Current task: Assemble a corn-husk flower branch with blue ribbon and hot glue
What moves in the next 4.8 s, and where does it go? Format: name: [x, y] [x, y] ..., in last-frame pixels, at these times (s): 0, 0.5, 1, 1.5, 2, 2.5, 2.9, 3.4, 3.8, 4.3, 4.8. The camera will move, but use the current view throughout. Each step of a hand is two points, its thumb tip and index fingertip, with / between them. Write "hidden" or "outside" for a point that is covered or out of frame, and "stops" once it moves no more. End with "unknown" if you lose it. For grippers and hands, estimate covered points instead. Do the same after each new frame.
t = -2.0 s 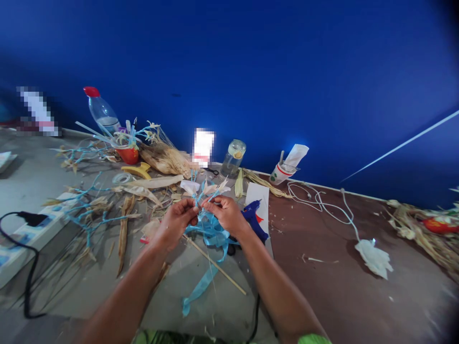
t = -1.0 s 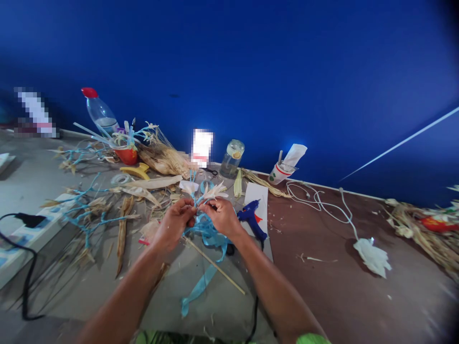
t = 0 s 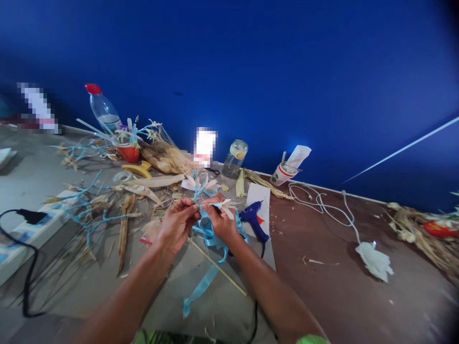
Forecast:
blue hot glue gun: [252, 217] [252, 217] [252, 217] [252, 217] [252, 217] [252, 217] [252, 217] [252, 215] [253, 215] [294, 216] [237, 223]
right hand: [205, 204]/[201, 207] [204, 202]/[205, 208] [206, 202]/[205, 208] [202, 205]/[203, 206] [205, 208]/[202, 199] [218, 212]/[214, 207] [223, 214]/[217, 210] [251, 230]/[259, 218] [256, 230]/[261, 212] [285, 226]/[274, 216] [233, 236]/[224, 233]

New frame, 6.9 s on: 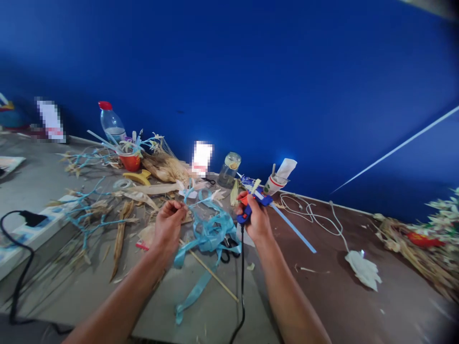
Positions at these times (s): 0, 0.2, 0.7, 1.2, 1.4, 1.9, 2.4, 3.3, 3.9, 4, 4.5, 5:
blue hot glue gun: [252, 198] [238, 209] [216, 223] [214, 225] [214, 224] [215, 223] [212, 224] [211, 225] [212, 227] [212, 226] [232, 232] [249, 221]
right hand: [248, 196]/[241, 198] [234, 216]/[224, 217] [207, 230]/[211, 237] [204, 232]/[212, 237] [204, 233]/[212, 235] [204, 230]/[210, 234] [202, 231]/[211, 235] [201, 234]/[209, 237] [200, 234]/[210, 237] [202, 235]/[212, 238] [228, 244]/[238, 237] [245, 229]/[255, 224]

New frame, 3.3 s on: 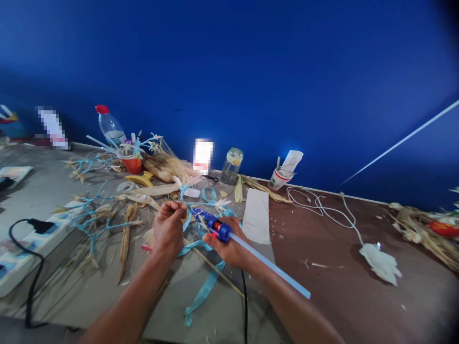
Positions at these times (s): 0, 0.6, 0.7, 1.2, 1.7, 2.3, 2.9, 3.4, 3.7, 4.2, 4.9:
corn-husk flower branch with blue stems: [191, 197] [190, 197] [190, 196] [191, 199] [194, 198] [199, 204] [201, 207] [202, 205] [201, 208] [204, 204] [208, 202]
blue hot glue gun: [214, 226] [215, 227] [215, 227] [236, 231] [254, 218] stops
left hand: [188, 207]/[177, 209] [188, 207]/[177, 208] [188, 207]/[177, 208] [185, 204]/[176, 207] [185, 205]/[176, 208] [192, 207]/[183, 209] [195, 209]/[185, 210] [198, 212]/[188, 213] [197, 211]/[186, 213] [199, 213]/[188, 214] [202, 214]/[198, 209]
right hand: [204, 234]/[213, 237] [204, 234]/[214, 237] [205, 236]/[216, 238] [233, 243]/[244, 235] [250, 226]/[261, 220] [253, 223]/[256, 213] [202, 216]/[196, 202] [206, 211]/[203, 209] [198, 211]/[200, 211] [202, 217]/[204, 211] [208, 212]/[210, 210]

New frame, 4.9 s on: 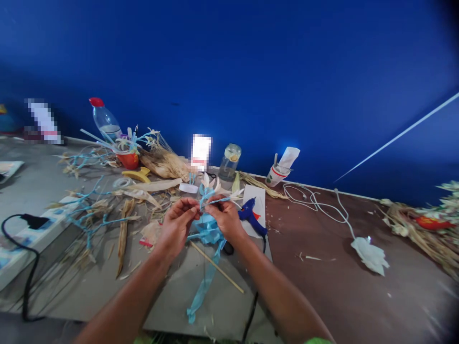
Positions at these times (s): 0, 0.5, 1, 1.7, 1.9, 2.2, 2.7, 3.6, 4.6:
corn-husk flower branch with blue stems: [207, 197] [207, 198] [204, 201] [201, 197] [200, 195] [202, 197] [210, 213] [202, 200] [202, 200]
long light-blue ribbon: [209, 230] [209, 230] [209, 230] [207, 228] [211, 228] [214, 228] [223, 227] [216, 237] [211, 241]
left hand: [200, 208]/[196, 204] [200, 211]/[201, 207] [201, 216]/[199, 211] [198, 208]/[191, 207] [196, 206]/[189, 206] [197, 208]/[190, 208] [203, 229]/[199, 225] [199, 214]/[192, 213] [199, 210]/[192, 208]
right hand: [206, 207]/[208, 205] [206, 209]/[205, 207] [204, 213]/[203, 213] [216, 234]/[219, 232] [220, 233]/[232, 242] [228, 226]/[227, 235] [233, 197]/[235, 203] [201, 216]/[198, 211] [202, 212]/[200, 211]

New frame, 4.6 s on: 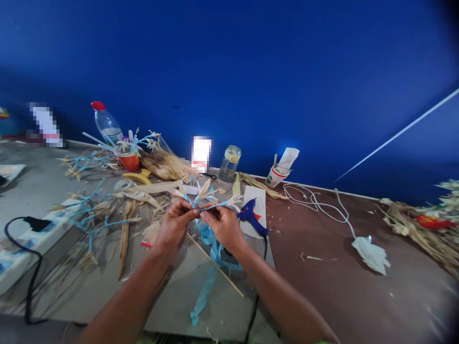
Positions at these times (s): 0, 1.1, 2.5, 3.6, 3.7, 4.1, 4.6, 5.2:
left hand: [201, 211]/[193, 209] [207, 216]/[202, 214] [206, 212]/[202, 210] [205, 213]/[202, 208] [205, 213]/[203, 207] [202, 212]/[203, 205] [203, 215]/[204, 208] [204, 212]/[205, 210]
right hand: [204, 213]/[201, 212] [208, 217]/[207, 218] [209, 213]/[208, 215] [208, 214]/[206, 220] [208, 214]/[206, 220] [212, 213]/[208, 219] [207, 215]/[203, 219] [208, 215]/[206, 216]

